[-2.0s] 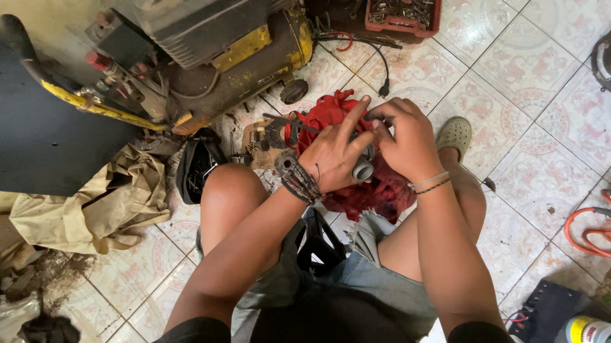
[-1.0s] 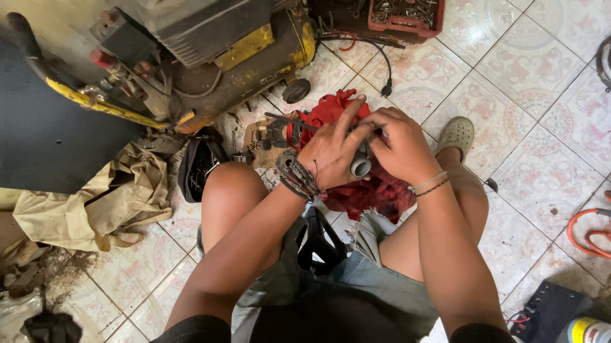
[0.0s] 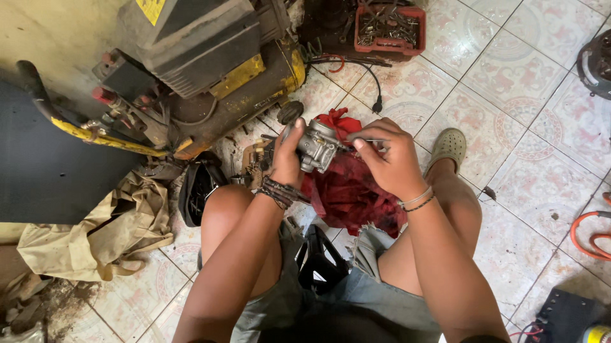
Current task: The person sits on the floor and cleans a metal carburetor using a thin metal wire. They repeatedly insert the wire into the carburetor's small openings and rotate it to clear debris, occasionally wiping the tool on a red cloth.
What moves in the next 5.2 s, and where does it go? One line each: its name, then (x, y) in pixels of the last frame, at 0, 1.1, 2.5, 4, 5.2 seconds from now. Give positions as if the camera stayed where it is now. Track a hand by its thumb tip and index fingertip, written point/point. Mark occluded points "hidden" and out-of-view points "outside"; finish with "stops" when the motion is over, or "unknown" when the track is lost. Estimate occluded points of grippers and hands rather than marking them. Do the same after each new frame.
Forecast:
silver metal carburetor: (318, 146) (316, 154) (299, 172) (304, 171) (289, 176)
thin metal wire: (365, 140) (373, 135) (346, 161) (344, 164) (337, 167)
left hand: (303, 116)/(311, 120) (301, 124)/(311, 134) (285, 133)/(306, 148) (294, 134)/(308, 146) (274, 133)/(299, 154)
right hand: (356, 138)/(349, 138) (358, 137)/(353, 135) (336, 162)/(331, 160) (331, 167)/(327, 165) (328, 178)/(326, 167)

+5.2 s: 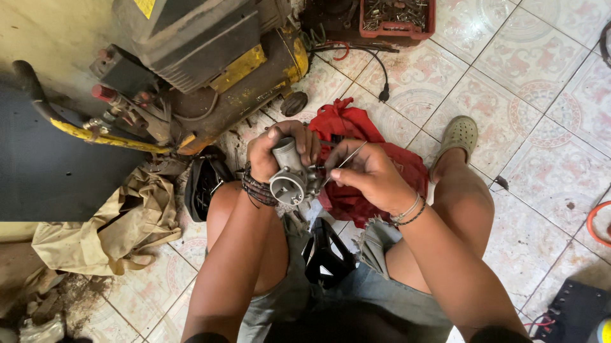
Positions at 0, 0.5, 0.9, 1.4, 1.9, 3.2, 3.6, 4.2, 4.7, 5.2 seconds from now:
silver metal carburetor: (291, 176) (286, 185) (290, 177) (303, 133) (315, 115) (323, 122) (323, 125) (327, 130) (316, 121) (316, 119)
thin metal wire: (341, 166) (339, 163) (346, 156) (357, 138) (357, 135) (355, 140) (356, 141) (363, 138) (355, 142) (352, 145)
left hand: (275, 133)/(301, 153) (271, 147)/(299, 164) (272, 133)/(298, 151) (255, 100)/(295, 110) (300, 106)/(277, 118) (317, 116)/(302, 114) (313, 113)/(302, 114) (320, 113)/(309, 124) (292, 108)/(277, 120) (291, 104)/(286, 120)
right hand: (331, 177)/(329, 166) (329, 171)/(328, 162) (334, 165)/(332, 156) (344, 136)/(337, 130) (347, 131)/(340, 127) (345, 139)/(342, 138) (343, 139)/(342, 139) (352, 134)/(349, 134) (345, 138)/(337, 135) (338, 135)/(331, 128)

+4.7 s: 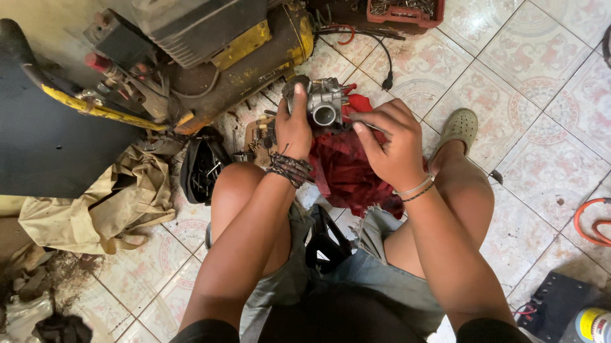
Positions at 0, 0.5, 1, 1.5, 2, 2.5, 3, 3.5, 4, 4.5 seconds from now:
thin metal wire: (368, 124) (364, 127) (361, 121) (367, 117) (373, 112) (382, 110) (378, 112) (377, 116) (356, 125) (364, 116)
left hand: (302, 87)/(283, 100) (301, 83)/(293, 101) (306, 88)/(313, 103) (316, 85)/(316, 111) (311, 91)/(307, 107) (315, 93)/(311, 109) (315, 92)/(324, 109) (316, 93)/(324, 111) (294, 91)/(315, 109) (320, 95)/(329, 114)
right hand: (357, 120)/(349, 116) (350, 116)/(343, 108) (353, 113)/(349, 104) (354, 110)/(349, 103) (364, 104)/(365, 100) (373, 99)/(374, 99) (369, 102)/(369, 102) (368, 109)/(368, 108) (347, 119)/(348, 118) (357, 120)/(355, 117)

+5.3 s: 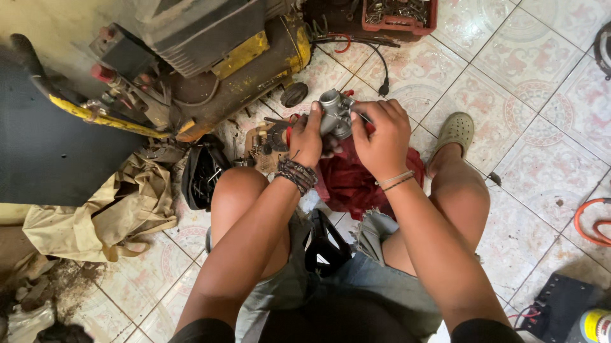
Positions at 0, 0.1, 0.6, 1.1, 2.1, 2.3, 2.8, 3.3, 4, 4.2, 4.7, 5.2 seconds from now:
silver metal carburetor: (333, 112) (332, 111) (332, 111) (331, 109) (326, 104) (320, 102) (323, 105) (328, 105) (329, 105) (327, 104) (325, 97) (349, 122)
thin metal wire: (361, 115) (358, 116) (357, 120) (353, 124) (352, 120) (356, 123) (355, 119) (367, 117) (357, 125) (347, 132) (375, 117) hidden
left hand: (320, 104)/(327, 120) (319, 104)/(327, 121) (316, 104)/(322, 120) (311, 110)/(314, 120) (304, 107)/(321, 122) (297, 108)/(314, 120) (300, 108)/(314, 119) (304, 110)/(316, 116) (305, 106)/(298, 105) (304, 107)/(300, 107) (310, 103)/(312, 102) (348, 131)/(337, 109)
right hand: (353, 115)/(352, 112) (351, 117)/(352, 113) (349, 123)/(349, 120) (346, 124)/(344, 121) (346, 119)/(345, 117) (347, 121)/(346, 118) (350, 117)/(348, 116) (362, 117)/(363, 115) (351, 126)/(351, 123) (341, 133)/(342, 130) (364, 117)/(364, 113) (368, 114)/(371, 112)

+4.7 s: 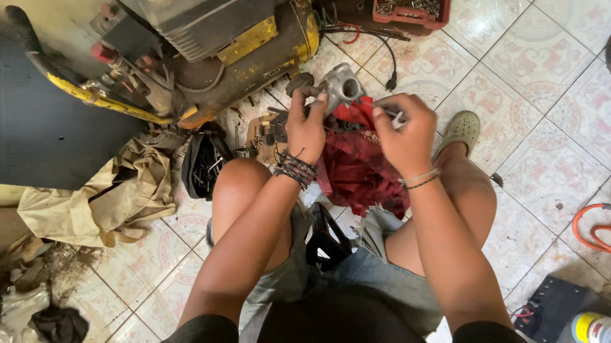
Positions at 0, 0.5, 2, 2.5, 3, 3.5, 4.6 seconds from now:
silver metal carburetor: (337, 88) (361, 115) (359, 113) (348, 118) (351, 124) (349, 124) (336, 112)
thin metal wire: (388, 111) hidden (441, 104) (426, 111) (407, 113) (406, 115) (383, 114)
left hand: (322, 93)/(323, 92) (359, 125)/(350, 101) (338, 121)/(338, 94) (322, 122)/(327, 93) (325, 125)/(338, 101) (323, 124)/(338, 106) (309, 116)/(317, 98)
right hand: (377, 110)/(377, 107) (382, 108)/(385, 106) (422, 101)/(423, 102) (407, 112)/(410, 110) (399, 115)/(401, 112) (399, 115)/(401, 114) (379, 117)/(385, 116)

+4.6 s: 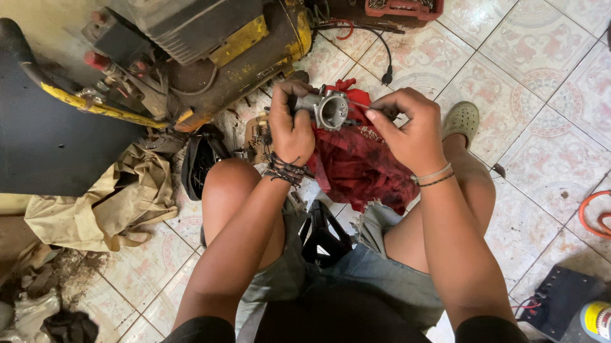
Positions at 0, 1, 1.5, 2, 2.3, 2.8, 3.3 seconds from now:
silver metal carburetor: (325, 108) (333, 109) (328, 105) (330, 107) (331, 109) (338, 113) (321, 100)
thin metal wire: (370, 108) (364, 119) (372, 108) (375, 107) (371, 110) (373, 113) (393, 94)
left hand: (298, 113)/(304, 95) (313, 118)/(322, 102) (306, 114)/(314, 98) (308, 117)/(316, 98) (311, 117)/(321, 101) (324, 121)/(332, 107) (298, 104)/(298, 84)
right hand: (367, 110)/(373, 110) (354, 121)/(361, 115) (368, 106)/(375, 108) (370, 106)/(377, 106) (365, 109)/(373, 109) (363, 113)/(373, 114) (390, 94)/(389, 99)

